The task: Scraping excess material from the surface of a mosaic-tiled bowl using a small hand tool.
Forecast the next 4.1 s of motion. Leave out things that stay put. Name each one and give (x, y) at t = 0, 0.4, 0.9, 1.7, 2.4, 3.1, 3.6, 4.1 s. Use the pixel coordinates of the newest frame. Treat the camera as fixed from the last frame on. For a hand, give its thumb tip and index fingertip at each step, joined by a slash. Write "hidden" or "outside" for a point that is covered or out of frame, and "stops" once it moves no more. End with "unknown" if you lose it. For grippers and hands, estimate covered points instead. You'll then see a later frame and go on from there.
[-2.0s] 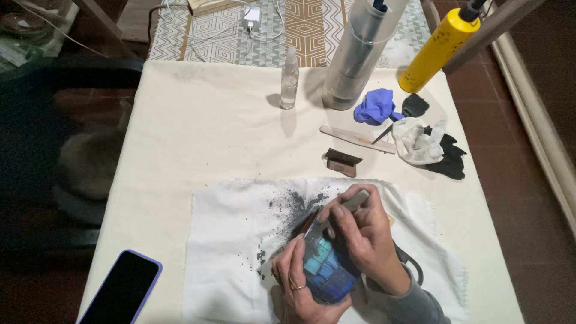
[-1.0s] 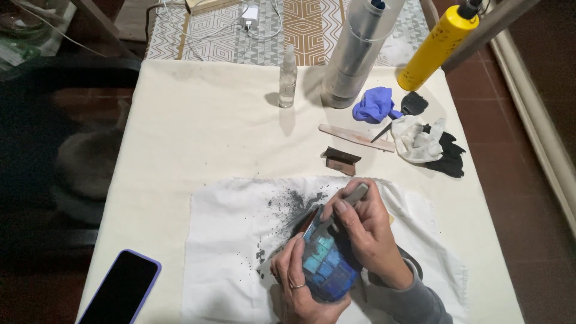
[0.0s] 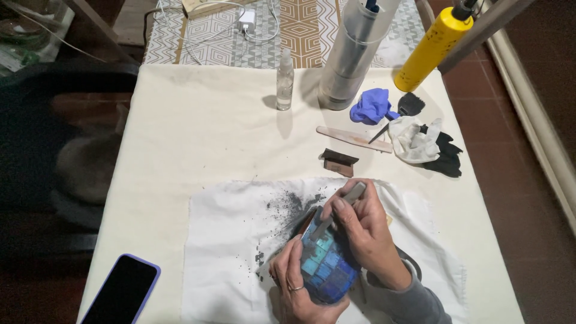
blue mosaic-tiled terracotta bowl: (325, 260) (326, 260) (327, 259) (333, 252) (321, 250) (308, 262) (308, 267) (319, 267)
small flat metal scraping tool: (337, 212) (340, 206) (340, 205) (375, 200) (408, 245) (365, 266) (367, 270) (389, 273)
left hand: (347, 284)/(300, 241) (347, 286)/(301, 241) (344, 289)/(301, 240) (350, 281)/(306, 226) (338, 286)/(286, 225) (327, 320)/(297, 276) (340, 284)/(292, 278) (335, 304)/(289, 261)
right hand: (337, 202)/(339, 191) (341, 197)/(344, 187) (343, 193)/(346, 183) (385, 185)/(385, 173) (389, 239)/(386, 224) (348, 295)/(322, 248) (328, 290)/(331, 257) (371, 285)/(357, 254)

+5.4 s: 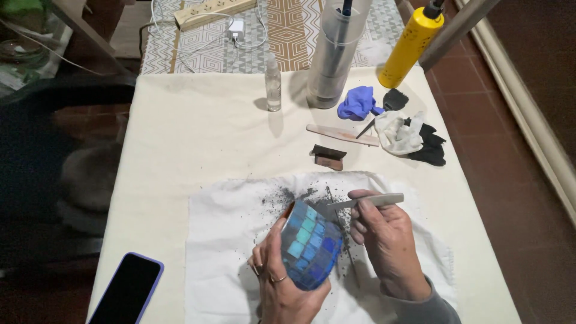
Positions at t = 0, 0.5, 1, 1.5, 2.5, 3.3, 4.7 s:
small flat metal scraping tool: (364, 202) (332, 194) (343, 198) (333, 198) (341, 200) (342, 201) (345, 208)
left hand: (329, 272)/(281, 226) (346, 286)/(285, 221) (327, 289)/(296, 224) (341, 287)/(291, 261) (337, 282)/(285, 239) (321, 248)/(286, 239) (330, 258)/(281, 245)
right hand: (365, 202)/(351, 193) (337, 186)/(331, 186) (344, 192)/(347, 181) (338, 182)/(334, 170) (345, 189)/(355, 174) (342, 192)/(350, 181) (346, 196)/(356, 187)

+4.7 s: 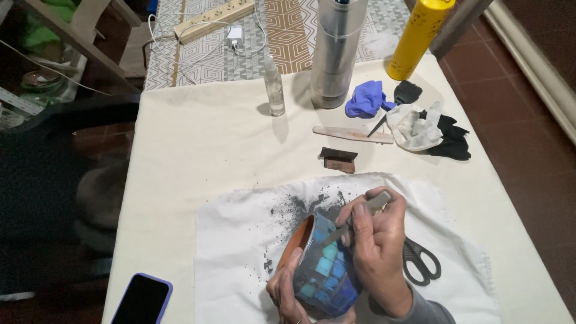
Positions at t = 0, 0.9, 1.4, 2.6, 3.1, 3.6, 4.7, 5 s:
left hand: (343, 274)/(288, 263) (335, 293)/(287, 261) (331, 294)/(285, 261) (344, 281)/(291, 262) (349, 290)/(289, 263) (348, 293)/(289, 263) (353, 293)/(291, 267) (353, 292)/(293, 265)
right hand: (355, 206)/(366, 195) (354, 207)/(362, 196) (353, 212)/(360, 200) (345, 218)/(353, 204) (351, 213)/(361, 203) (353, 210)/(364, 200) (344, 217)/(355, 204) (352, 210)/(359, 197)

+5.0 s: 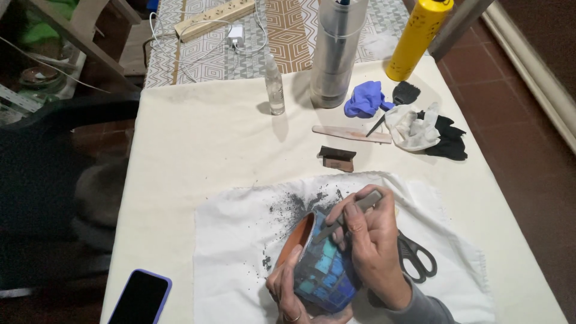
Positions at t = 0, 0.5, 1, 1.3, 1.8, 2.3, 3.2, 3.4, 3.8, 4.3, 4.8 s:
blue mosaic-tiled terracotta bowl: (323, 265) (322, 264) (320, 262) (320, 262) (320, 262) (321, 261) (324, 253) (323, 249) (332, 255) (330, 263) (325, 262)
small flat metal scraping tool: (347, 217) (352, 214) (356, 218) (345, 221) (357, 213) (349, 219) (354, 204) (361, 202) (369, 195) (348, 203) (337, 204)
left hand: (350, 289)/(291, 261) (354, 294)/(290, 262) (352, 287)/(287, 262) (349, 290)/(288, 262) (353, 289)/(289, 262) (353, 289)/(290, 262) (343, 285)/(292, 245) (344, 275)/(289, 227) (343, 288)/(313, 236) (347, 289)/(295, 267) (345, 284)/(289, 268)
right hand: (349, 207)/(356, 194) (356, 201)/(362, 192) (359, 203)/(363, 191) (343, 206)/(345, 193) (360, 198)/(366, 185) (348, 202)/(349, 185) (362, 185)/(358, 179) (368, 183)/(364, 179) (381, 185)/(379, 169) (349, 189)/(347, 172) (335, 193)/(338, 174)

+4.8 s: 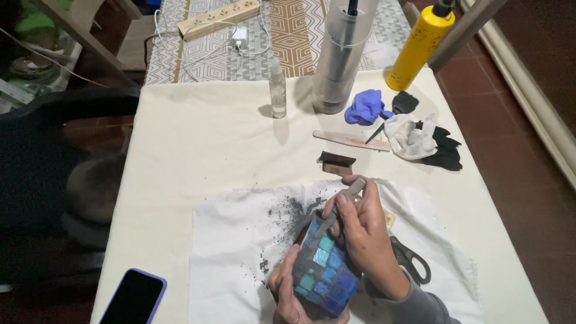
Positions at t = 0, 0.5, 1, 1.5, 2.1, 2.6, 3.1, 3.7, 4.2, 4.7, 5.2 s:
small flat metal scraping tool: (340, 208) (343, 214) (340, 217) (335, 223) (335, 224) (338, 223) (340, 221) (332, 226) (335, 224) (337, 225) (340, 214)
left hand: (344, 288)/(290, 270) (343, 283)/(283, 269) (345, 279)/(283, 265) (343, 281)/(283, 266) (346, 279)/(283, 261) (344, 279)/(282, 261) (345, 279)/(285, 259) (338, 278)/(286, 260) (341, 280)/(286, 260) (343, 281)/(286, 262) (348, 277)/(288, 257)
right hand: (339, 197)/(343, 178) (341, 203)/(349, 190) (338, 208)/(345, 196) (331, 218)/(338, 202) (331, 219)/(338, 202) (333, 215)/(342, 201) (337, 214)/(345, 202) (326, 227)/(331, 210) (328, 223)/(334, 207) (332, 218)/(339, 202) (339, 204)/(342, 192)

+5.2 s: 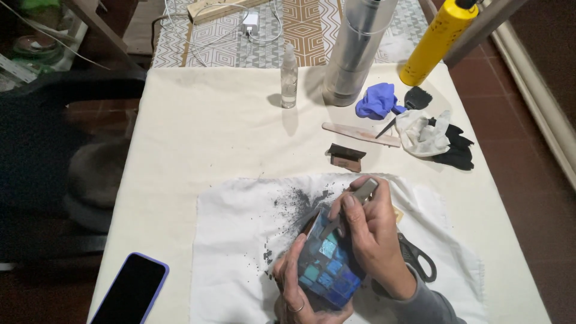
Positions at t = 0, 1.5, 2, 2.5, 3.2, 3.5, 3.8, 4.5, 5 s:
right hand: (346, 198)/(350, 186) (338, 210)/(351, 199) (338, 214)/(350, 200) (337, 212)/(346, 199) (337, 200)/(339, 191) (338, 198)/(341, 193) (337, 198)/(340, 194) (339, 195)/(341, 188) (337, 202)/(339, 195)

